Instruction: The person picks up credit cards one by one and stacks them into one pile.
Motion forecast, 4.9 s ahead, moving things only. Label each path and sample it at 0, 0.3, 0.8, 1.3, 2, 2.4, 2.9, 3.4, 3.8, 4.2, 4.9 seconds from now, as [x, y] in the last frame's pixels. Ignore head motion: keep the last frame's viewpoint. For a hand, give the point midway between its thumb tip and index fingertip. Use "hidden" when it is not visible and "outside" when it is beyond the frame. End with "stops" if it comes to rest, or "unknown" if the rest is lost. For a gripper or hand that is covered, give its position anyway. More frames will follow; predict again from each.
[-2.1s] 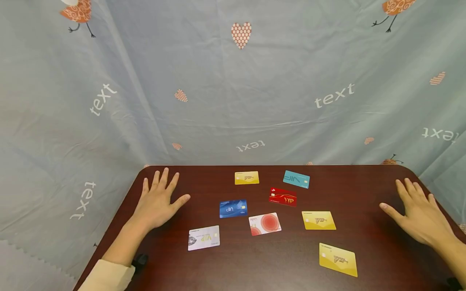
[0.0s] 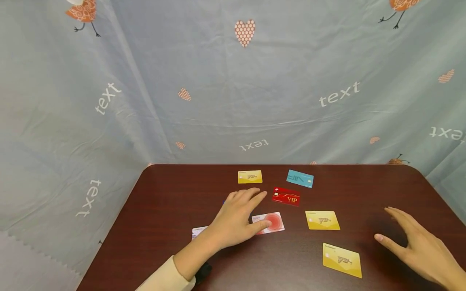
left hand: [258, 206] [271, 212] [289, 221] [299, 233] [312, 251] [316, 256] [315, 256] [315, 257] [314, 254] [315, 254] [312, 251]
right hand: [369, 218] [361, 225] [352, 234] [349, 246] [344, 253] [344, 256] [342, 260] [343, 260] [343, 258] [344, 254] [340, 250]

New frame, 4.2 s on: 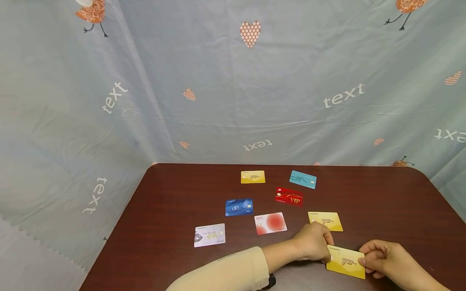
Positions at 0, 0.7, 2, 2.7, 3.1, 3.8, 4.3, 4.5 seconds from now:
yellow card: [346, 262] [341, 259] [303, 255] [283, 262] [277, 266] [275, 269] stops
left hand: [318, 254] [315, 252] [278, 247] [258, 256] [251, 260] [248, 263] stops
right hand: [346, 256] [343, 251] [306, 246] [285, 254] [278, 257] [276, 262] stops

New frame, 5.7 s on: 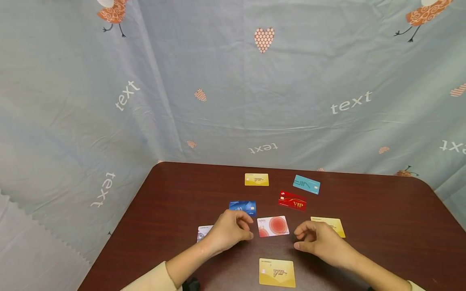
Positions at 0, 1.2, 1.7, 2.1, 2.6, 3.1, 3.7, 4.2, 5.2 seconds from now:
white card with red circles: [273, 226] [273, 226] [273, 226] [273, 225] [272, 227] [273, 226] [273, 228] [277, 230] [278, 239]
left hand: [243, 229] [249, 221] [251, 227] [249, 228] [249, 228] [249, 229] [250, 228] [253, 226] [254, 232]
right hand: [284, 240] [275, 222] [274, 222] [273, 224] [273, 226] [273, 225] [273, 222] [274, 222] [277, 230]

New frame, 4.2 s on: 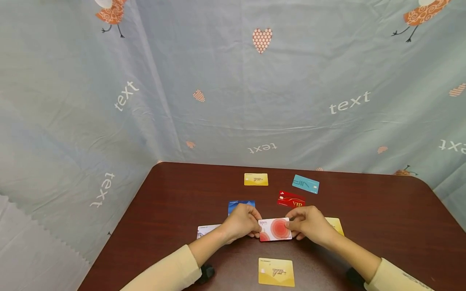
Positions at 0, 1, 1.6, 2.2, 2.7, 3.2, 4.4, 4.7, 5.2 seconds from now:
white card with red circles: [275, 230] [277, 239] [277, 246] [276, 258] [277, 265] [277, 270] stops
left hand: [252, 226] [253, 232] [254, 239] [253, 249] [254, 257] [253, 261] stops
right hand: [273, 221] [275, 230] [276, 238] [276, 250] [277, 257] [277, 263] stops

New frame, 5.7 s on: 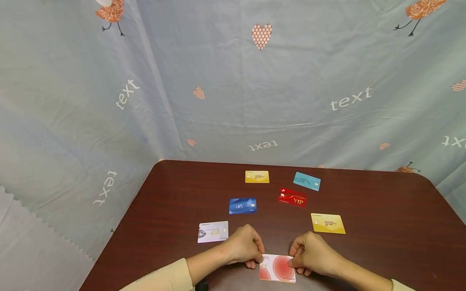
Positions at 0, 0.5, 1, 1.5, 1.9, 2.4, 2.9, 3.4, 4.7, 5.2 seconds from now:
left hand: [253, 259] [250, 250] [231, 237] [210, 223] [196, 218] [189, 217] [188, 222] [192, 228] [194, 231] [193, 233]
right hand: [279, 260] [279, 245] [273, 231] [259, 221] [246, 217] [232, 213] [222, 223] [218, 226] [216, 231] [216, 232]

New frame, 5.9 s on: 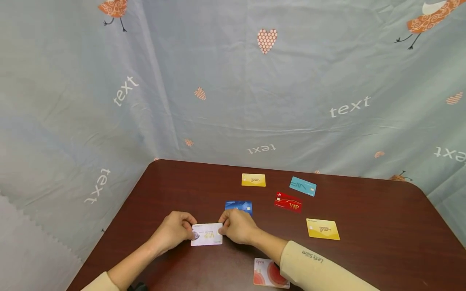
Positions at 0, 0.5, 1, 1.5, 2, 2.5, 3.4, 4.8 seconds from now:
pale lavender VIP card: [207, 234] [209, 231] [215, 234] [227, 239] [236, 238] [246, 241] [264, 245] [273, 267]
left hand: [187, 231] [190, 227] [196, 227] [207, 231] [215, 230] [225, 231] [243, 237] [251, 257]
right hand: [211, 228] [213, 226] [219, 229] [230, 231] [238, 231] [249, 233] [268, 236] [274, 259]

